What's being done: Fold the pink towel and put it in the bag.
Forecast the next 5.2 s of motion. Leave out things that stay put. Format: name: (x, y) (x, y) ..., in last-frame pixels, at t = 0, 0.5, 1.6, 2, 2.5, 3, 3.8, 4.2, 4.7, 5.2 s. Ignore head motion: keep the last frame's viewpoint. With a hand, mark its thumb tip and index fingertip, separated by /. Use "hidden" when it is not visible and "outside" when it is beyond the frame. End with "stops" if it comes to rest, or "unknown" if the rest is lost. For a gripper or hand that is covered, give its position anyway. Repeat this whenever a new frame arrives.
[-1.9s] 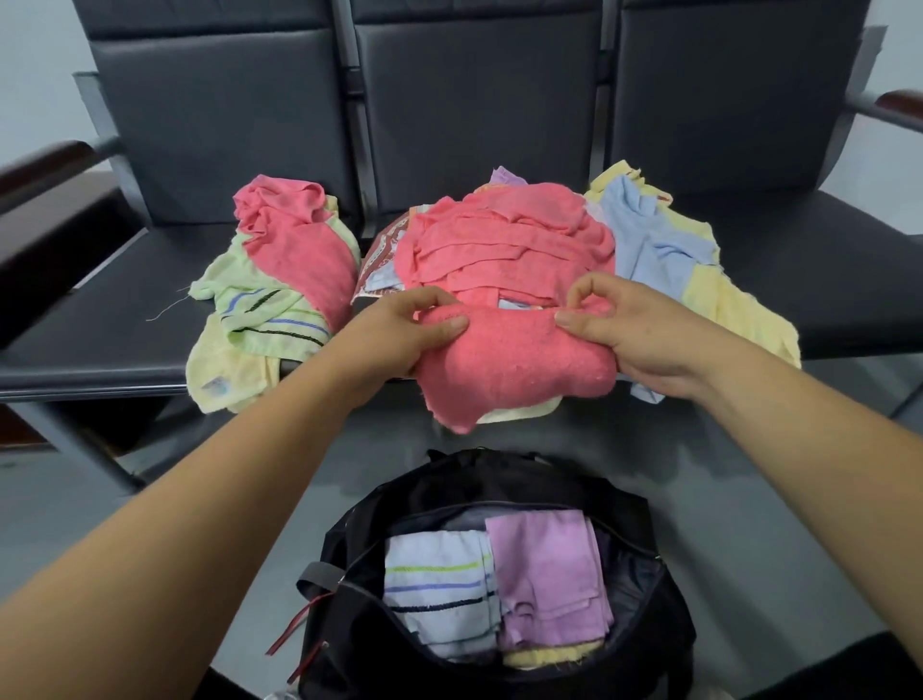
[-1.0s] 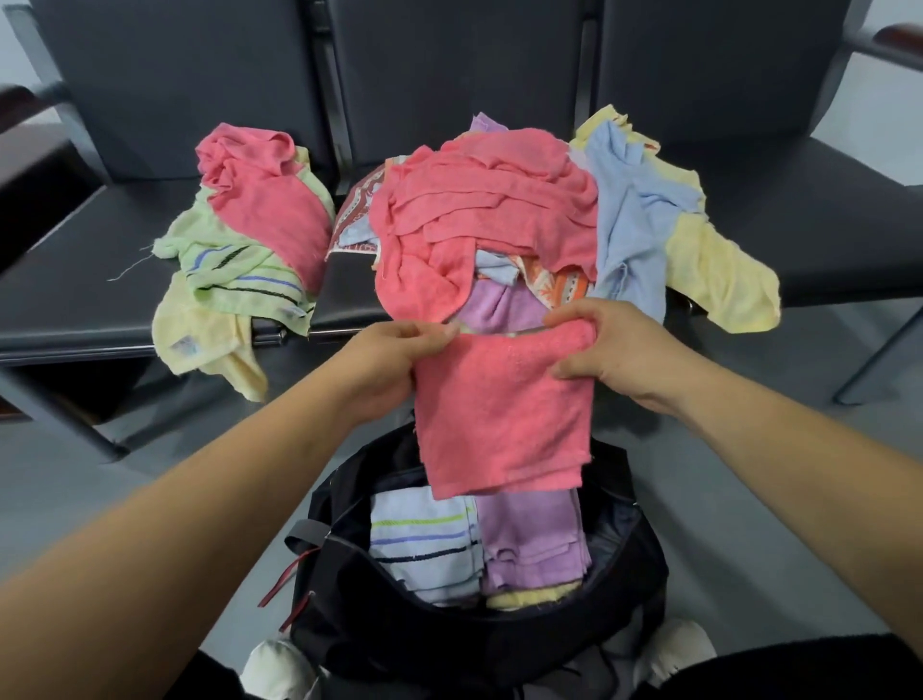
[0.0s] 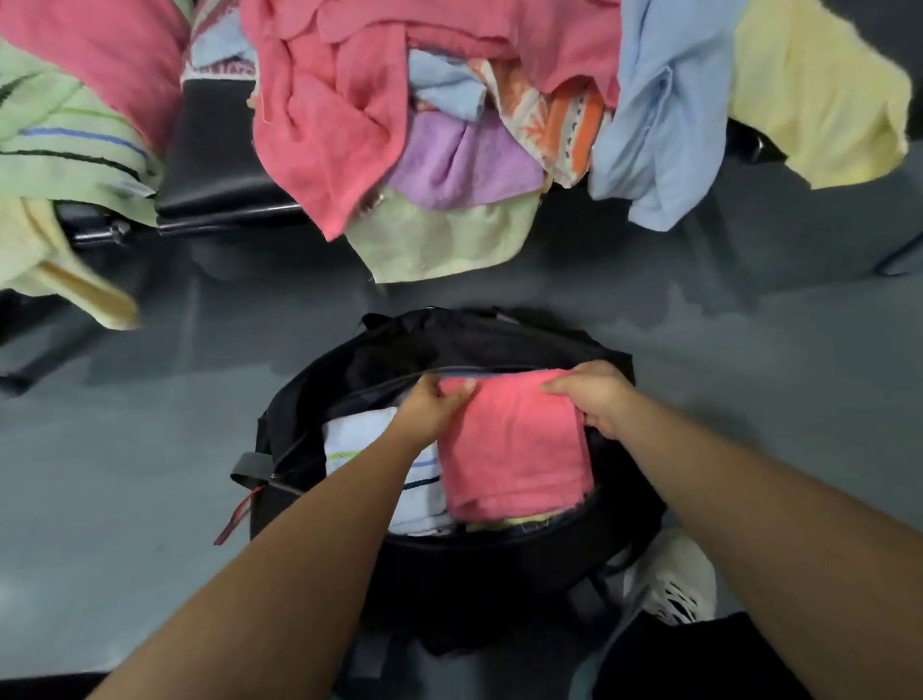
pink towel: (513, 445) (517, 457) (527, 488) stops
pink towel: (368, 65) (368, 65) outside outside (377, 217) (374, 329) (409, 328) (428, 338) (431, 386) (375, 427)
left hand: (486, 378)/(459, 398) (482, 479)/(464, 467) (319, 161)/(301, 155) (191, 47)/(172, 67) (236, 58)/outside outside outside (67, 103)/(64, 152) (202, 229)/(229, 204) (246, 159)/(244, 137)
right hand: (537, 394)/(553, 393) (559, 447)/(566, 443) (434, 23)/outside outside unknown

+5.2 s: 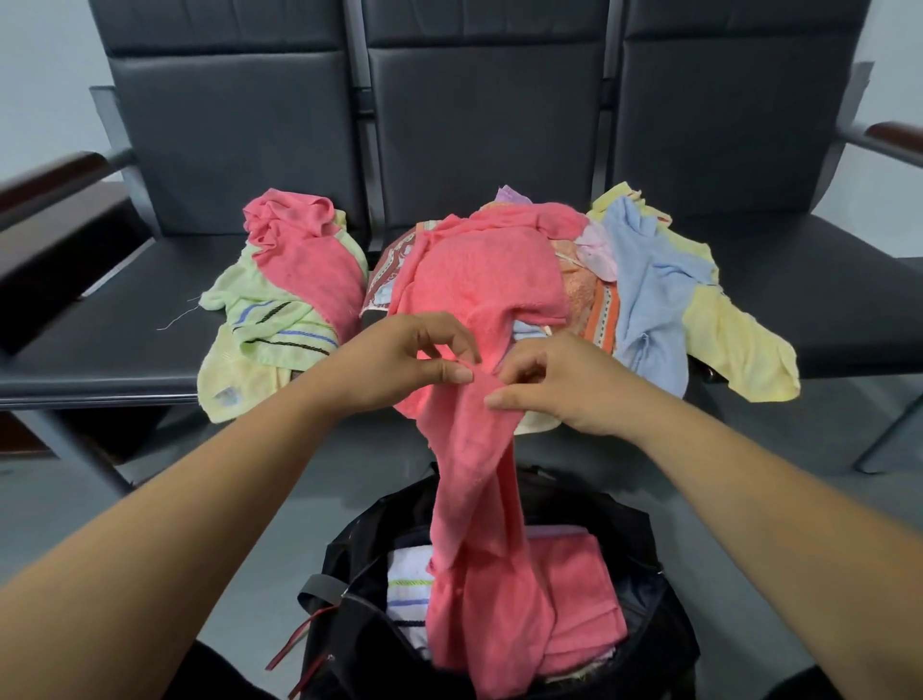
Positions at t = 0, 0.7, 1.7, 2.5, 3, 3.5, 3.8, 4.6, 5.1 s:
pink towel: (483, 520) (501, 512) (549, 305) (525, 393) (512, 377) (564, 367) (570, 385) (518, 390) (520, 393)
left hand: (471, 377)/(476, 371) (435, 377)/(403, 376) outside (521, 374)/(528, 375) (468, 270)/(505, 271) (533, 388)/(520, 397) (554, 377)/(560, 395) (473, 311)/(481, 308) (453, 302)/(469, 294)
right hand: (482, 400)/(488, 397) (568, 364)/(571, 364) outside (582, 130)/(563, 126) (556, 277)/(503, 314) (575, 251)/(551, 255) (591, 256)/(570, 261) (567, 292)/(537, 283) (577, 293)/(562, 287)

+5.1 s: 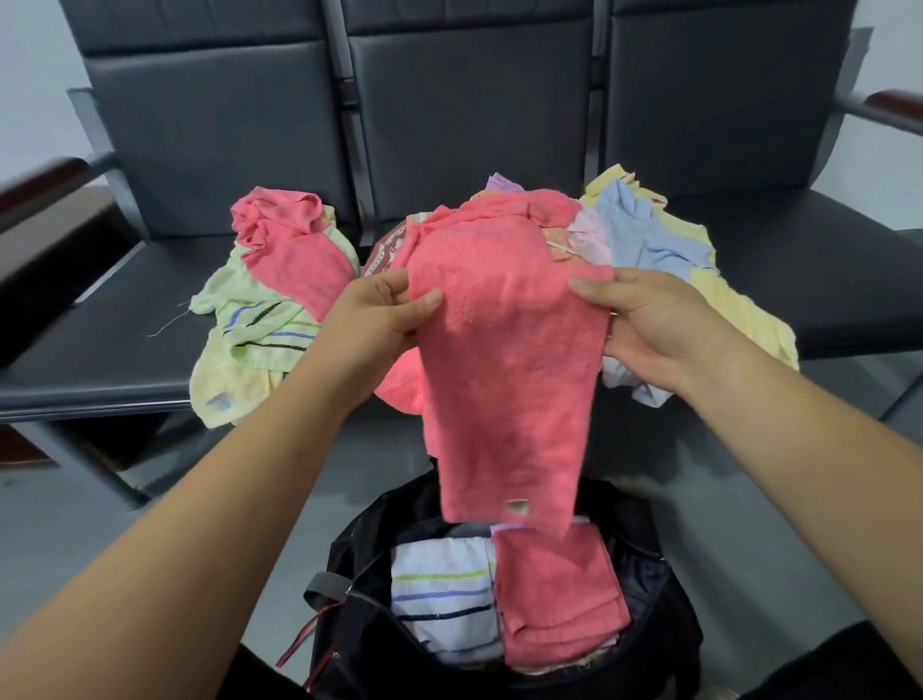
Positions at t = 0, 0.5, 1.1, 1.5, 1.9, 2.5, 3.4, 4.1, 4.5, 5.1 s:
pink towel: (511, 390) (516, 369) (528, 389) (513, 355) (515, 372) (533, 399) (534, 369) (580, 414) (578, 569) (557, 576)
left hand: (439, 299)/(454, 290) (430, 289)/(441, 275) (438, 302)/(436, 291) (422, 276)/(426, 273) (449, 320)/(441, 258) (469, 344)/(475, 341) (456, 329)/(458, 317) (512, 362)/(492, 377) (520, 483)/(496, 499) (502, 567)/(496, 574)
right hand: (564, 286)/(550, 280) (570, 282)/(560, 275) (585, 270)/(573, 266) (587, 257)/(585, 251) (558, 321)/(571, 237) (556, 365)/(554, 348) (581, 333)/(576, 302) (625, 356)/(622, 355) (605, 497)/(616, 507) (587, 566)/(597, 569)

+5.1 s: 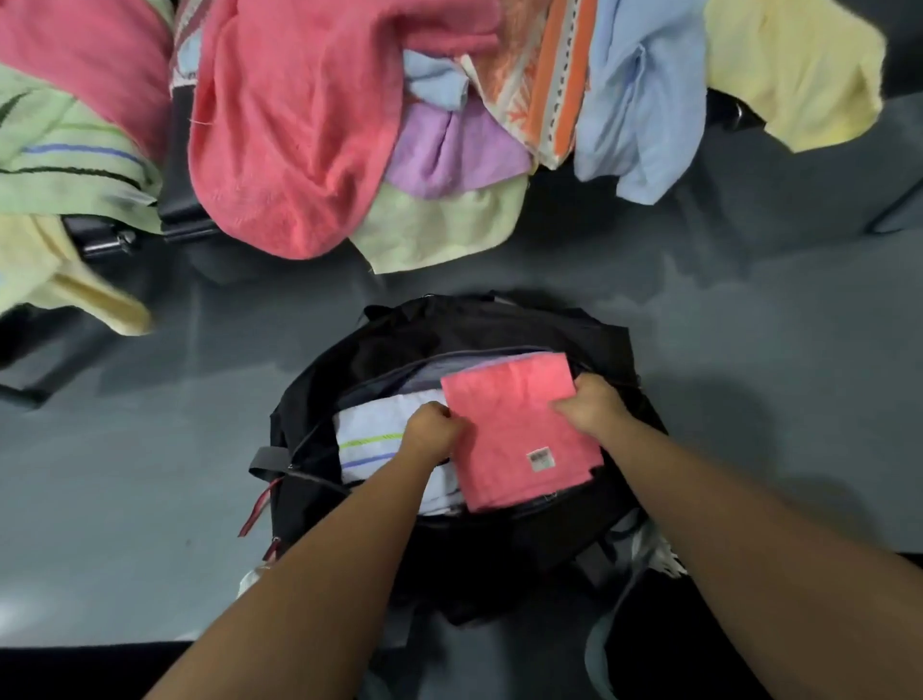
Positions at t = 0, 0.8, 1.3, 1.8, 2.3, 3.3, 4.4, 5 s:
pink towel: (519, 430) (535, 461) stops
pink towel: (303, 108) (303, 108) (344, 33) outside hidden outside (359, 64) (387, 104)
left hand: (460, 421)/(451, 432) (278, 88)/(281, 93) (264, 139)/(255, 161) outside unknown
right hand: (555, 407)/(565, 408) (464, 69)/(470, 93) (405, 23)/(408, 11) unknown

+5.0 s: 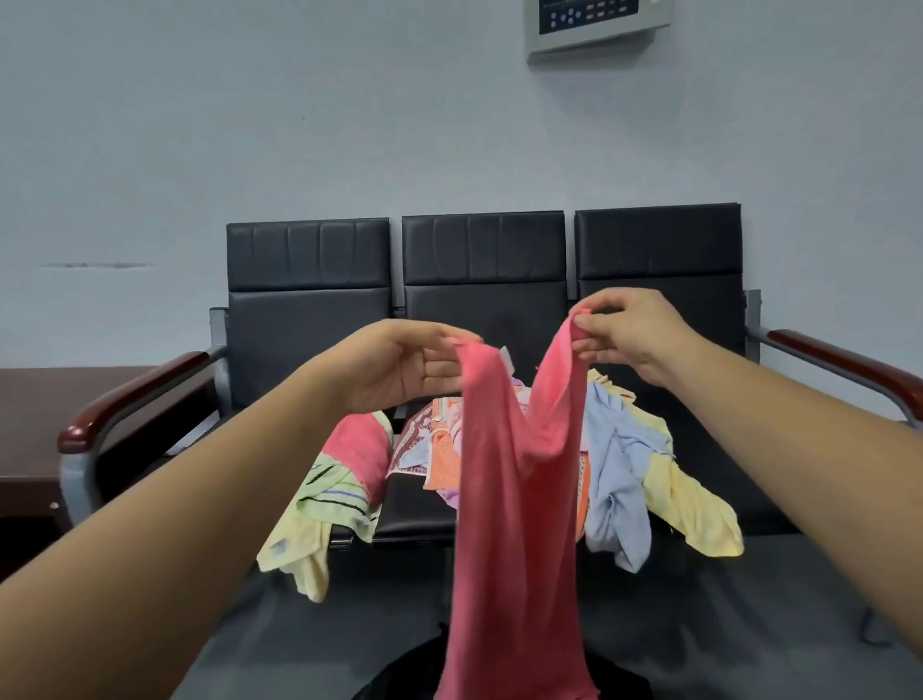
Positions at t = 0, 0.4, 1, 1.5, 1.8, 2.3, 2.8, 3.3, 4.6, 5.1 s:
pink towel: (516, 520) (518, 518) (504, 512) (525, 478) (517, 491) (515, 488) (511, 519) (528, 518) (510, 541) (491, 534)
left hand: (454, 354)/(481, 350) (502, 342)/(495, 357) (504, 395)/(494, 394) (473, 317)/(438, 331) (469, 338)/(450, 337) (460, 324)/(456, 322) (504, 364)/(501, 373) (516, 515)/(509, 516) (488, 483)/(498, 481) (463, 477)/(473, 466)
right hand: (578, 323)/(573, 320) (527, 350)/(522, 355) (514, 340)/(521, 343) (589, 298)/(594, 303) (582, 320)/(585, 323) (570, 312)/(558, 313) (511, 357)/(502, 356) (542, 381)/(531, 381) (536, 463)/(528, 458) (528, 448)/(520, 450)

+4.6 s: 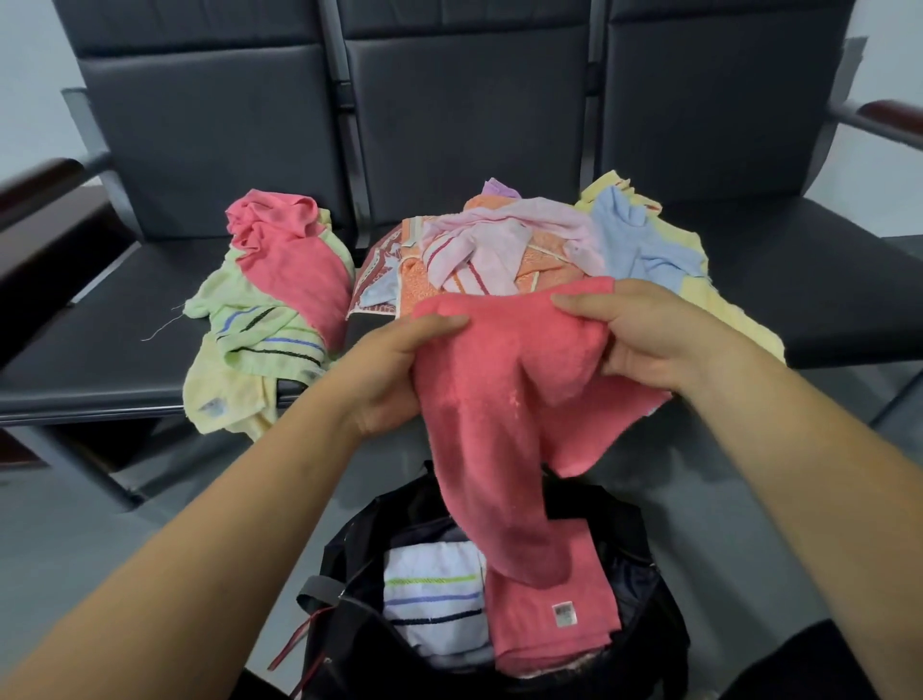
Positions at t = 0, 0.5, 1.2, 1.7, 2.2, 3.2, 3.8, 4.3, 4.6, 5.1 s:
pink towel: (505, 404) (478, 398) (476, 385) (491, 368) (481, 353) (486, 392) (488, 436) (509, 404) (501, 381) (509, 401)
left hand: (472, 328)/(487, 323) (433, 320)/(448, 303) (410, 286)/(421, 294) (395, 282)/(405, 290) (373, 247)/(393, 231) (442, 335)/(443, 353) (442, 358)/(439, 366) (464, 345)/(460, 312) (454, 340)/(455, 339) (471, 348)/(452, 317)
right hand: (547, 294)/(534, 288) (536, 271)/(522, 276) (554, 266)/(540, 269) (563, 252)/(558, 252) (565, 238)/(556, 231) (526, 333)/(518, 337) (531, 375)/(516, 352) (548, 332)/(531, 301) (541, 332)/(541, 328) (545, 343)/(529, 306)

